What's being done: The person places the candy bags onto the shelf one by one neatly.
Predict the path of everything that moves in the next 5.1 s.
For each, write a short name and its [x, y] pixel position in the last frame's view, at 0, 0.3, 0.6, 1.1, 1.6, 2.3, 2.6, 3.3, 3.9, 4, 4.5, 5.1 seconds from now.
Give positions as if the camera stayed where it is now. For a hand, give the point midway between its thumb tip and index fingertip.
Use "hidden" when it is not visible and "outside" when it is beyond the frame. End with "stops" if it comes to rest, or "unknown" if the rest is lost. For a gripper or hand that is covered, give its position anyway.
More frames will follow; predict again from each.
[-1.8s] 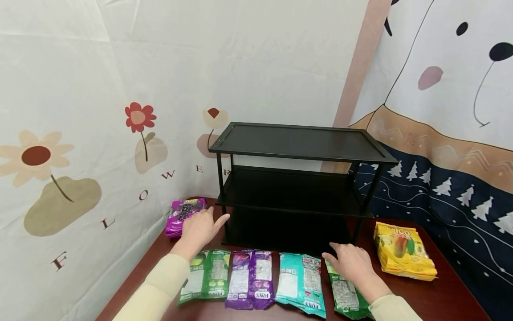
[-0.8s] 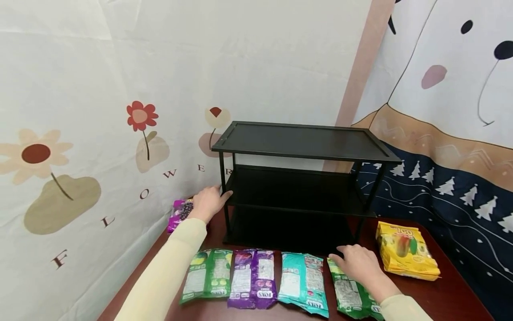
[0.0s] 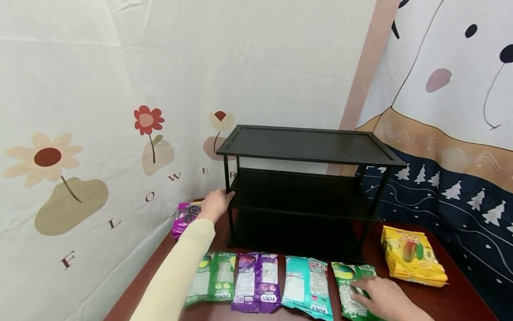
green Fox's candy bag: [356, 291] [360, 292] [360, 293] [356, 288] [353, 281] [354, 271] [357, 271] [358, 276] [354, 258] [353, 254] [351, 231] [352, 205]
right hand: [345, 295] [362, 303] [363, 306] [360, 310] [357, 295] [361, 270] [365, 260] [363, 265] [359, 252] [359, 248] [357, 225] [359, 200]

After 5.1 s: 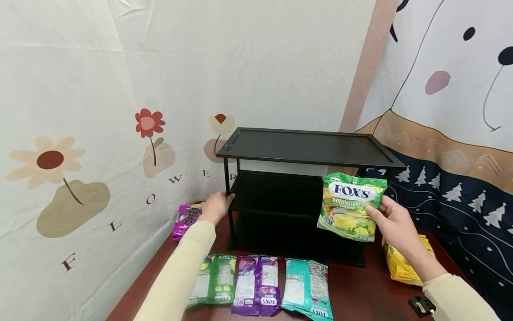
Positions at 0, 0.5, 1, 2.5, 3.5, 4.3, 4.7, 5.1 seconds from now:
green Fox's candy bag: [351, 207] [354, 187] [354, 169] [354, 152] [349, 151] [345, 147] stops
right hand: [359, 202] [363, 182] [366, 161] [373, 128] [348, 162] [343, 163] [339, 165] [338, 165]

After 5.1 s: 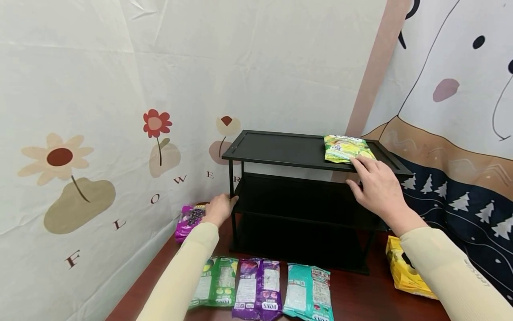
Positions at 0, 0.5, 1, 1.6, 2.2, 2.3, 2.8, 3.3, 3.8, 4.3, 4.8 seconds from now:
right hand: [343, 170] [350, 170] [372, 168] [394, 169] [398, 179] [396, 181] [384, 195] [376, 208] [371, 214] stops

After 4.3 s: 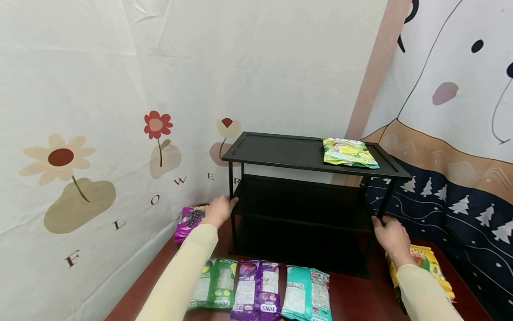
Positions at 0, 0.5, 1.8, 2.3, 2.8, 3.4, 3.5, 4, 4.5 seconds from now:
green Fox's candy bag: [212, 284] [212, 284] [212, 284] [212, 284] [212, 284] [212, 284] [212, 284] [208, 276] [207, 262]
left hand: [228, 202] [227, 202] [215, 209] [208, 235] [192, 260] [196, 271] [197, 271] [193, 260] [196, 243]

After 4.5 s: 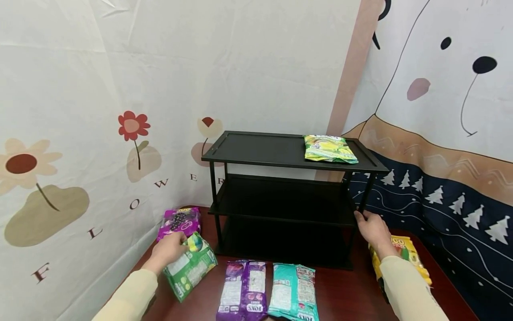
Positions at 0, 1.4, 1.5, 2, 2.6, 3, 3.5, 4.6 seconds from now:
left hand: [178, 248] [182, 261] [182, 260] [187, 260] [195, 269] [195, 272] [195, 276] [166, 266]

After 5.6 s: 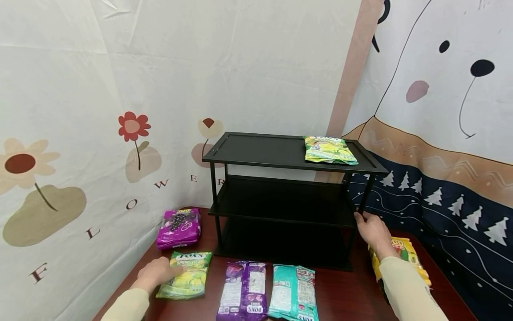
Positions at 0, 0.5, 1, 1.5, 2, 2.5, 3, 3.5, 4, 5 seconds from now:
green Fox's candy bag: [185, 275] [185, 274] [186, 273] [186, 271] [187, 269] [193, 262] [201, 252] [208, 241] [216, 230] [232, 201]
left hand: [169, 269] [167, 270] [167, 270] [165, 266] [171, 261] [177, 253] [182, 246] [188, 236] [196, 226] [210, 197]

